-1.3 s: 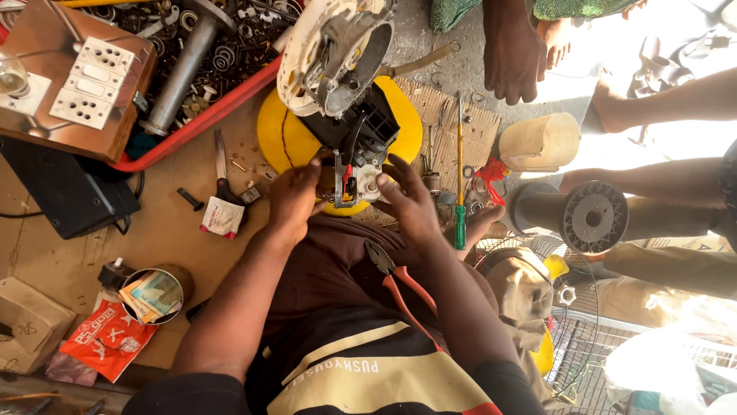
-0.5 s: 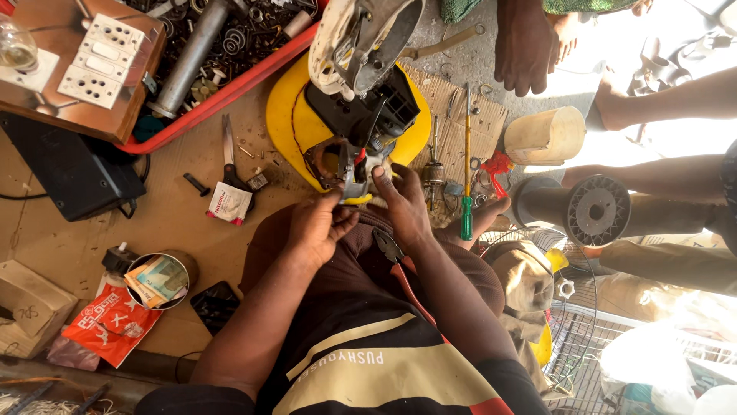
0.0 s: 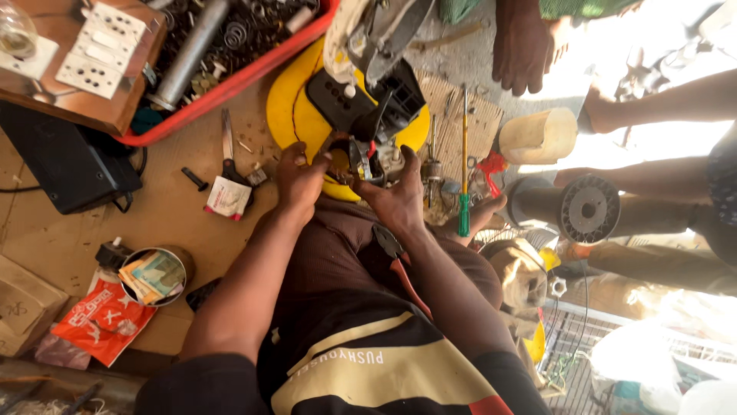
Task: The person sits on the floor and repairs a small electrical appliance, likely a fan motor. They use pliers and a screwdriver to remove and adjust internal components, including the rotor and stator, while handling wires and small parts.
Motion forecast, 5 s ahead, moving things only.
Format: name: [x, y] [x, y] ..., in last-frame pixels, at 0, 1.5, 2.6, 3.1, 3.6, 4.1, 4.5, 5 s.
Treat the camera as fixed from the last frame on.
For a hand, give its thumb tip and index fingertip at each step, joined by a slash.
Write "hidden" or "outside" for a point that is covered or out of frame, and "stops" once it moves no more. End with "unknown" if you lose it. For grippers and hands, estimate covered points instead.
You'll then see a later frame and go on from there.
gray metal motor housing with wires: [366, 164] [356, 207] [367, 191] [365, 188] stops
copper-wound motor stator: [339, 160] [322, 247] [334, 236] stops
small yellow-handled screwdriver: hidden hidden [431, 209] hidden hidden hidden [448, 206] [473, 223]
left hand: [328, 161]/[311, 150] [320, 218]/[295, 206] [381, 149]/[377, 146] [383, 159]/[380, 159] [378, 159]/[373, 148] [380, 151]/[371, 146] [382, 149]/[371, 144] [385, 152]/[379, 158]
right hand: [359, 189]/[409, 152] [386, 183]/[368, 170] [402, 178]/[379, 154] [415, 179]/[410, 174] [399, 210]/[397, 202] [404, 187]/[410, 186] [460, 207]/[445, 184] [458, 225]/[466, 202]

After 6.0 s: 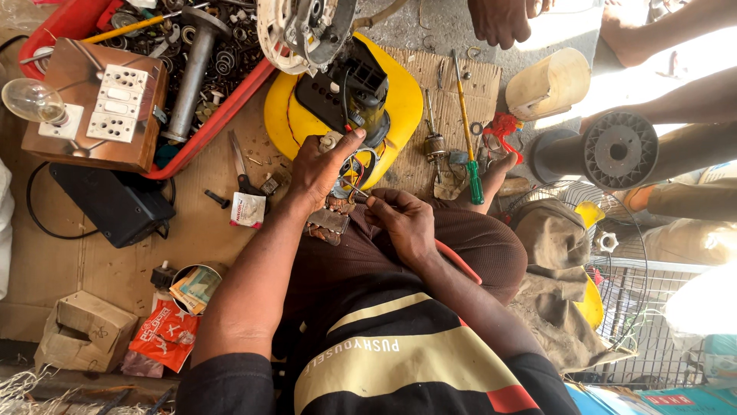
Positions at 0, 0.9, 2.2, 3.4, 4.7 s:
gray metal motor housing with wires: [346, 171] [343, 177] [352, 168] [355, 167] [360, 154]
small yellow-handled screwdriver: [371, 198] [366, 216] [370, 197] [376, 195] [370, 198]
left hand: [357, 134]/[340, 137] [361, 144]/[347, 140] [360, 132]/[353, 145] [362, 130]/[357, 143] [369, 157]/[355, 131]
right hand: [373, 201]/[370, 195] [361, 196]/[354, 217] [372, 188]/[372, 190] [368, 191]/[377, 184] [355, 213]/[350, 181]

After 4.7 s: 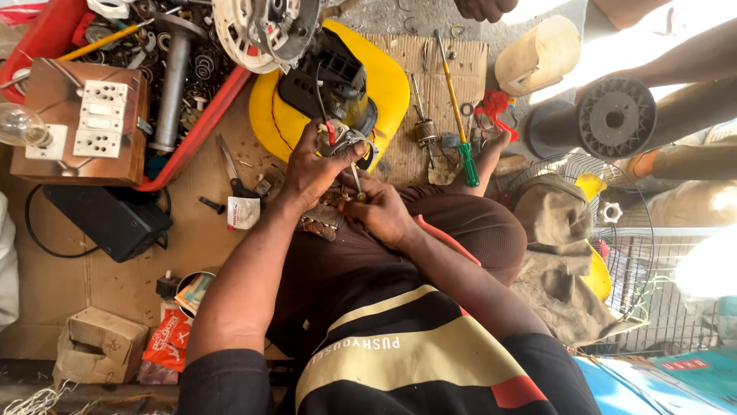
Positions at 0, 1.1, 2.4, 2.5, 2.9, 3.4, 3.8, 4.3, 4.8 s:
small yellow-handled screwdriver: [359, 190] [375, 164] [375, 160] [373, 162] [377, 158] [389, 156] [382, 156] [383, 161] [384, 167]
left hand: [355, 150]/[339, 124] [346, 164]/[336, 137] [339, 172]/[326, 129] [339, 172]/[328, 132] [347, 177]/[335, 141] [351, 183]/[344, 146] [349, 186]/[343, 147] stops
right hand: [346, 207]/[338, 175] [382, 173]/[381, 163] [372, 162]/[375, 176] [374, 164]/[377, 169] [376, 156]/[386, 172] [380, 160]/[390, 146] [381, 160]/[389, 160] [382, 159]/[386, 150] [382, 177]/[384, 164]

